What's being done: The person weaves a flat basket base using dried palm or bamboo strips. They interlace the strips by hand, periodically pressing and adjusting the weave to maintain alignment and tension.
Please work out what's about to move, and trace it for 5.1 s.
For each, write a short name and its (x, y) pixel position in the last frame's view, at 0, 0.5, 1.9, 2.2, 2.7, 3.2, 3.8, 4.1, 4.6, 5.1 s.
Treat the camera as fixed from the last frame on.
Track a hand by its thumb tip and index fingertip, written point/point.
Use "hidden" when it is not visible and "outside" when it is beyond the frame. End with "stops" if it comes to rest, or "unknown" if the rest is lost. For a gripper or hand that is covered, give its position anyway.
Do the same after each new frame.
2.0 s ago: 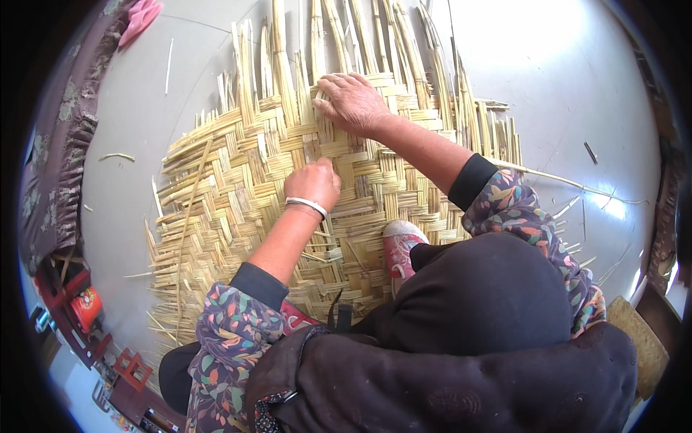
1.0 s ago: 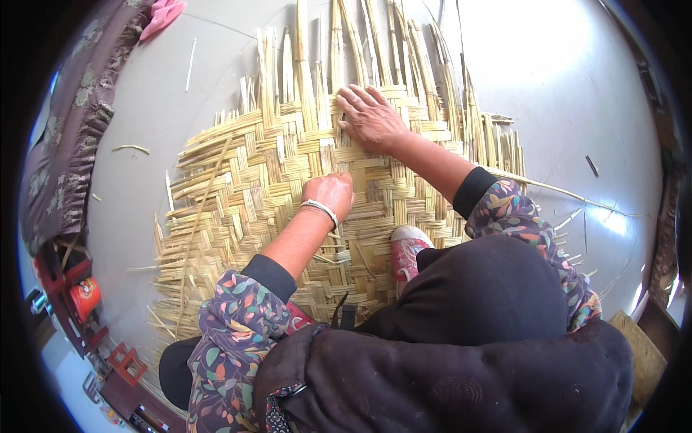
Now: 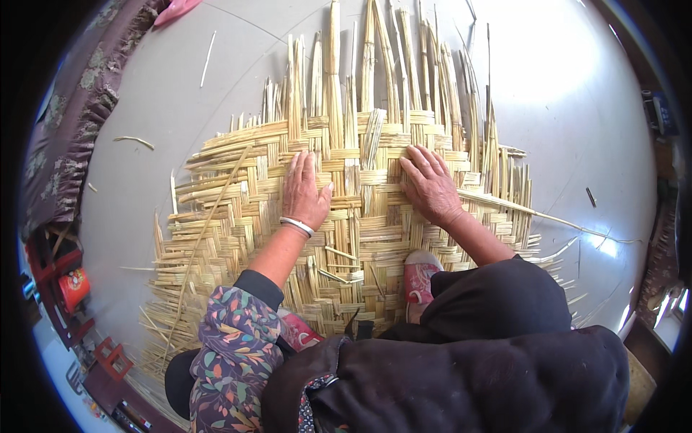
long flattened reed strip: (535, 213) (535, 213) (517, 305) (519, 345) (495, 345) (477, 343) stops
pair of long reed strips: hidden hidden (503, 363) (503, 363) (503, 363) (503, 363) (461, 427) (438, 426) hidden hidden
left hand: (327, 185)/(309, 153) (323, 159)/(297, 124) (316, 137)/(317, 112) (316, 133)/(318, 110) (307, 115)/(310, 95) (298, 124)/(299, 98) (272, 192)/(282, 165) (247, 244)/(246, 214) (247, 339)/(219, 318) (194, 303)/(190, 303)
right hand: (405, 183)/(405, 158) (427, 203)/(430, 173) (463, 323)/(469, 316) (448, 373)/(453, 370) (434, 372)/(444, 364) (441, 382)/(456, 396) (434, 427)/(436, 429) (423, 423)/(428, 429) (533, 350)/(546, 342) (461, 329)/(460, 314)

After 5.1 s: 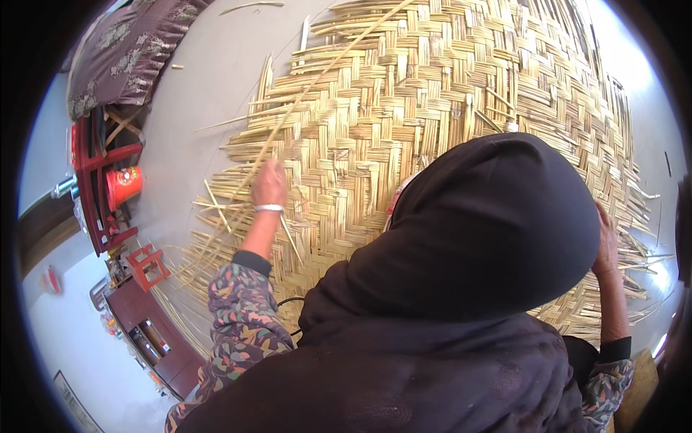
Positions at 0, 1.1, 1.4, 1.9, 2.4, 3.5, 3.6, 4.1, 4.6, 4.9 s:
long flattened reed strip: (584, 267) (584, 267) (584, 267) (603, 267) (611, 263) (637, 330) (638, 337) (655, 302) (628, 257) (613, 199)
bunch of thin reed strips: (270, 139) (276, 33) (371, 1) (585, 28) (607, 164) hidden hidden hidden hidden (524, 91)
left hand: (282, 167)/(277, 169) (257, 61)/(256, 61) outside (623, 67)/(615, 37) (620, 195)/(621, 167) (672, 263)/(668, 264) (675, 263)/(672, 265) (675, 238)/(673, 229) (631, 196)/(621, 189) (517, 87)/(506, 75)
right hand: (583, 231)/(584, 212) (606, 269)/(611, 257) (594, 281)/(598, 272) (591, 264)/(587, 265) (605, 258)/(603, 256) (598, 353)/(608, 346) (596, 364)/(608, 357) (608, 349)/(603, 348) (578, 344)/(577, 344) (559, 353)/(558, 352)

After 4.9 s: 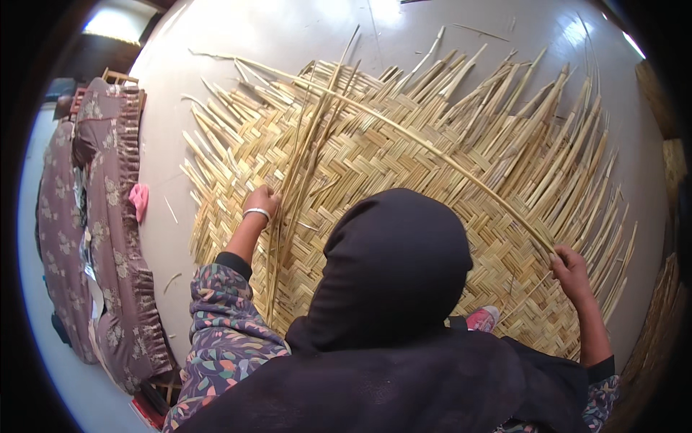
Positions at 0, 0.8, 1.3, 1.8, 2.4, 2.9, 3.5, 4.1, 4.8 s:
long flattened reed strip: (400, 129) (391, 122) (390, 129) (393, 130) (399, 121) (419, 125) (409, 122) (429, 111) (441, 125)
bunch of thin reed strips: (290, 184) (292, 187) (305, 192) (298, 187) (285, 183) (272, 189) (299, 184) (302, 169) (294, 151)
left hand: (279, 195)/(271, 197) (280, 199)/(277, 204) (301, 200)/(295, 205) (284, 189)/(285, 194) (257, 166)/(261, 171) (256, 150)/(257, 152) (302, 176)/(297, 172) (302, 182)/(300, 185) (288, 181)/(293, 193)
right hand: (551, 258)/(551, 258) (535, 241)/(534, 243) (534, 250)/(534, 250) (532, 250)/(531, 248) (536, 247)/(533, 245) (540, 246)/(538, 243) (542, 249)/(540, 247) (545, 243)/(541, 243) (538, 247)/(537, 251)

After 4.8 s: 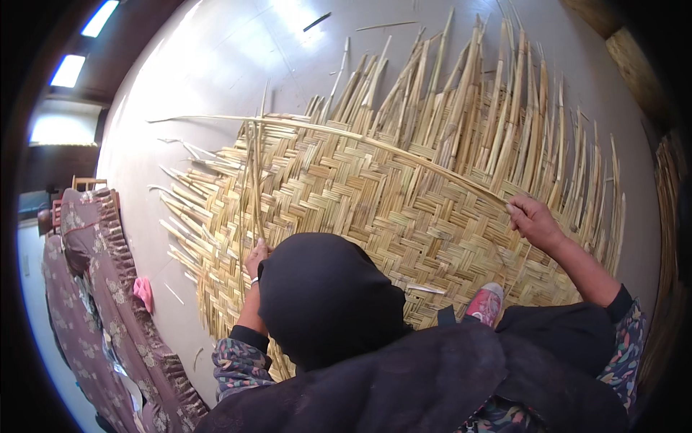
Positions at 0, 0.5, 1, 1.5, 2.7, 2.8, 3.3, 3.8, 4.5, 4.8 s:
long flattened reed strip: (362, 139) (460, 152) (527, 159) (524, 205) (496, 191) (488, 182) (426, 101) (425, 98) (432, 100) (430, 107)
bunch of thin reed strips: (256, 211) (273, 208) (314, 200) hidden hidden hidden hidden hidden hidden hidden
left hand: (262, 240)/(271, 248) (387, 134)/(387, 125) (438, 139)/(428, 135) (492, 197)/(489, 195) (470, 191)/(457, 196) (461, 182)/(452, 187) (431, 118)/(430, 118) (428, 118)/(428, 120) (438, 129)/(440, 135) (438, 131)/(440, 135)
right hand: (509, 208)/(510, 213) (535, 183)/(534, 174) (574, 192)/(577, 179) (560, 197)/(544, 192) (516, 191)/(512, 186) (516, 180)/(510, 178) (489, 141)/(483, 146) (483, 138)/(484, 147) (471, 138)/(479, 140) (474, 137)/(477, 135)

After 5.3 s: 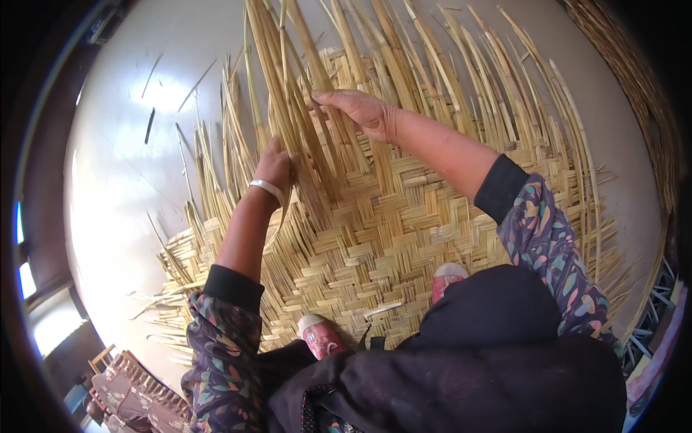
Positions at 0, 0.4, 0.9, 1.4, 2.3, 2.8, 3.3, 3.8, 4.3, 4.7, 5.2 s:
long flattened reed strip: (283, 135) (305, 114) (346, 92) (379, 136) (474, 134) (483, 129) (486, 137) (436, 80) (357, 79) stops
left hand: (292, 150)/(299, 135) (301, 167)/(310, 155) (296, 150)/(306, 145) (283, 154)/(280, 156) (266, 197)/(265, 195) (281, 196)/(274, 199) (385, 159)/(387, 134) (389, 150)/(376, 148) (374, 142)/(365, 157) stops
right hand: (314, 91)/(305, 108) (342, 42)/(321, 58) (349, 72)/(339, 66) (399, 130)/(397, 126) (383, 146)/(375, 141) (391, 150)/(384, 144) (404, 159)/(394, 151) (450, 116)/(441, 113) (426, 106)/(433, 102) (413, 91)/(421, 86) (404, 82)/(409, 77)

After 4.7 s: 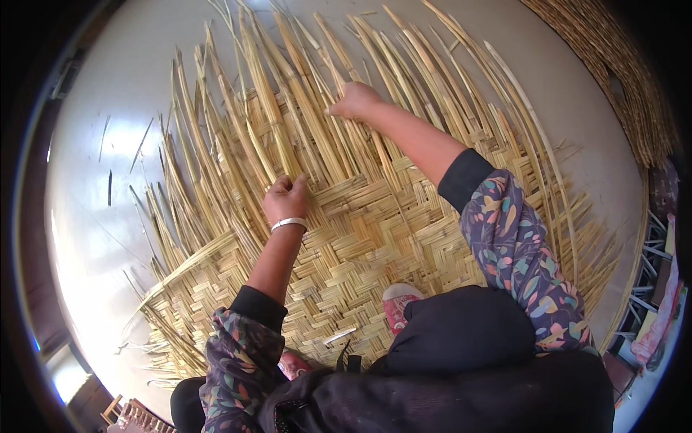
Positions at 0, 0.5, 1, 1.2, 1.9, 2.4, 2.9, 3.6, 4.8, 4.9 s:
long flattened reed strip: (270, 108) (274, 110) (276, 108) (276, 111) (299, 103) (391, 111) (411, 143) (415, 139) (435, 134) (435, 134)
left hand: (302, 176)/(295, 192) (305, 177)/(298, 194) (306, 177)/(297, 194) (307, 178)/(297, 194) (308, 181)/(301, 188) (313, 182)/(308, 182) (314, 185)/(304, 174) (317, 202)/(318, 186) (368, 132)/(357, 127) (370, 132)/(358, 127)
right hand: (332, 114)/(343, 106) (325, 106)/(332, 98) (322, 97)/(334, 100) (318, 99)/(330, 98) (323, 84)/(325, 80) (388, 112)/(384, 107) (409, 151)/(407, 148) (462, 195)/(464, 194) (379, 147)/(371, 141) (382, 147)/(375, 142)

